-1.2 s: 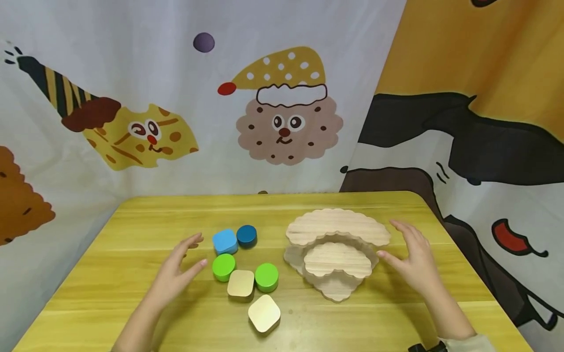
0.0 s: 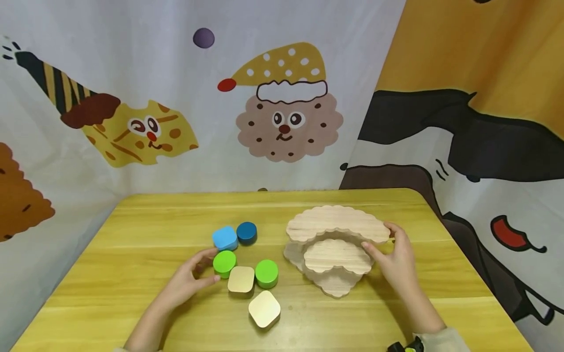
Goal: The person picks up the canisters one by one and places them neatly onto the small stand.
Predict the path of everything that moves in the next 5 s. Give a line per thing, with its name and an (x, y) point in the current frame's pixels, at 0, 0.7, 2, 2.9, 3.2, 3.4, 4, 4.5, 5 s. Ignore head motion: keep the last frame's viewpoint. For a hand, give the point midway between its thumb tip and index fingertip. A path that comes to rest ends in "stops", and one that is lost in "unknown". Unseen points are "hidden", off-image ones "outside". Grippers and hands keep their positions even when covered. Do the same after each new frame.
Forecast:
round green canister: (225, 264) (225, 264) (220, 257) (266, 232) (290, 226) (305, 224) (347, 219) (370, 217) (379, 216)
left hand: (220, 265) (225, 264) (220, 255) (267, 233) (292, 226) (308, 225) (351, 219) (374, 217) (382, 215)

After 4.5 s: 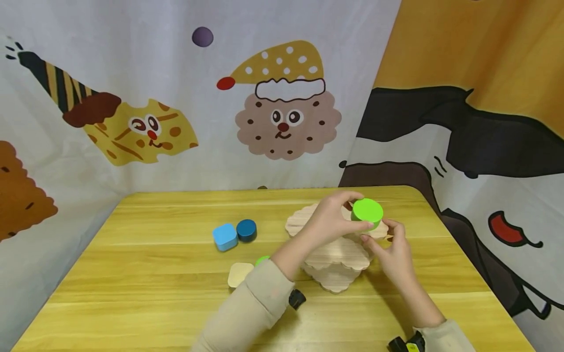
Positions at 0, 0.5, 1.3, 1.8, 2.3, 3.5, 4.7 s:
round green canister: (368, 213) (376, 212) (377, 220) stops
left hand: (371, 213) (380, 211) (381, 218) (383, 216) (382, 210) (316, 269) (264, 306)

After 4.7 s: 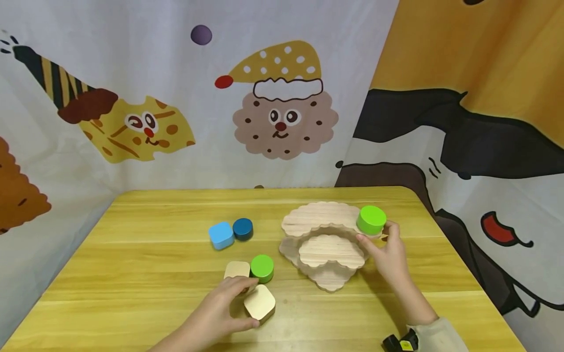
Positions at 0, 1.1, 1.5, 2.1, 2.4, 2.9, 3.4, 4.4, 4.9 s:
square gold canister: (260, 304) (261, 304) (261, 306) (264, 307) (265, 301) (273, 287) (291, 276) (325, 237) (338, 214)
left hand: (260, 304) (263, 305) (265, 307) (268, 307) (268, 302) (274, 290) (292, 278) (326, 236) (340, 213)

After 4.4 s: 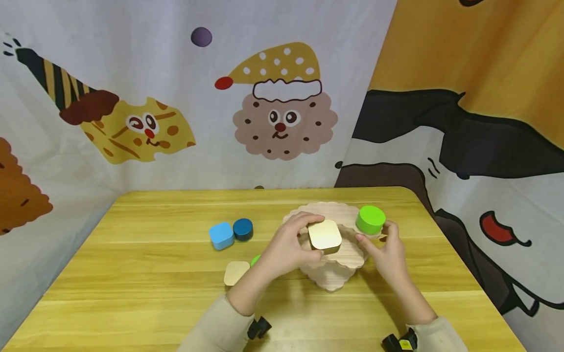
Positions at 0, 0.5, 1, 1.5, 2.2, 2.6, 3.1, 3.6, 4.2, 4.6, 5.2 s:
square gold canister: (324, 237) (337, 214) (340, 205) (344, 206) stops
left hand: (325, 236) (339, 212) (343, 203) (346, 204) (347, 206) (344, 201) (341, 209) (311, 226) (262, 245) (246, 259) (238, 268)

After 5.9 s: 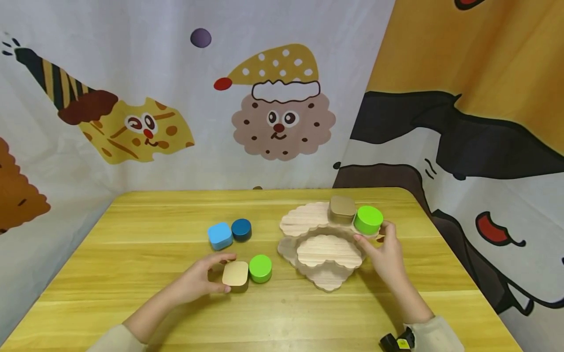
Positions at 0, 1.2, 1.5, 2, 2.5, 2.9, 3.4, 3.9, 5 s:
square gold canister: (235, 276) (234, 267) (240, 264) (260, 252) (283, 236) (300, 220) (313, 210) stops
left hand: (235, 274) (233, 268) (239, 265) (262, 253) (284, 236) (301, 220) (314, 207) (317, 205) (300, 203)

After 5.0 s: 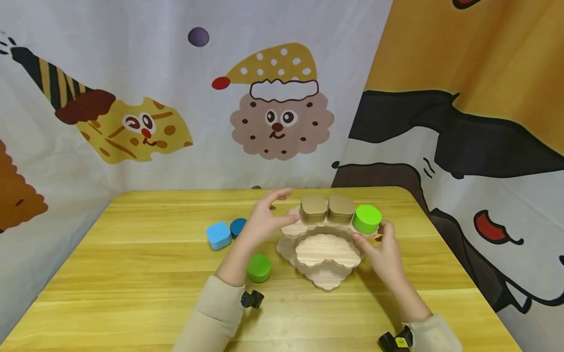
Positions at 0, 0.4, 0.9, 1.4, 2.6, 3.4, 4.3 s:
left hand: (298, 203) (273, 211) (243, 222) (223, 227) (215, 235) (214, 237) (216, 229)

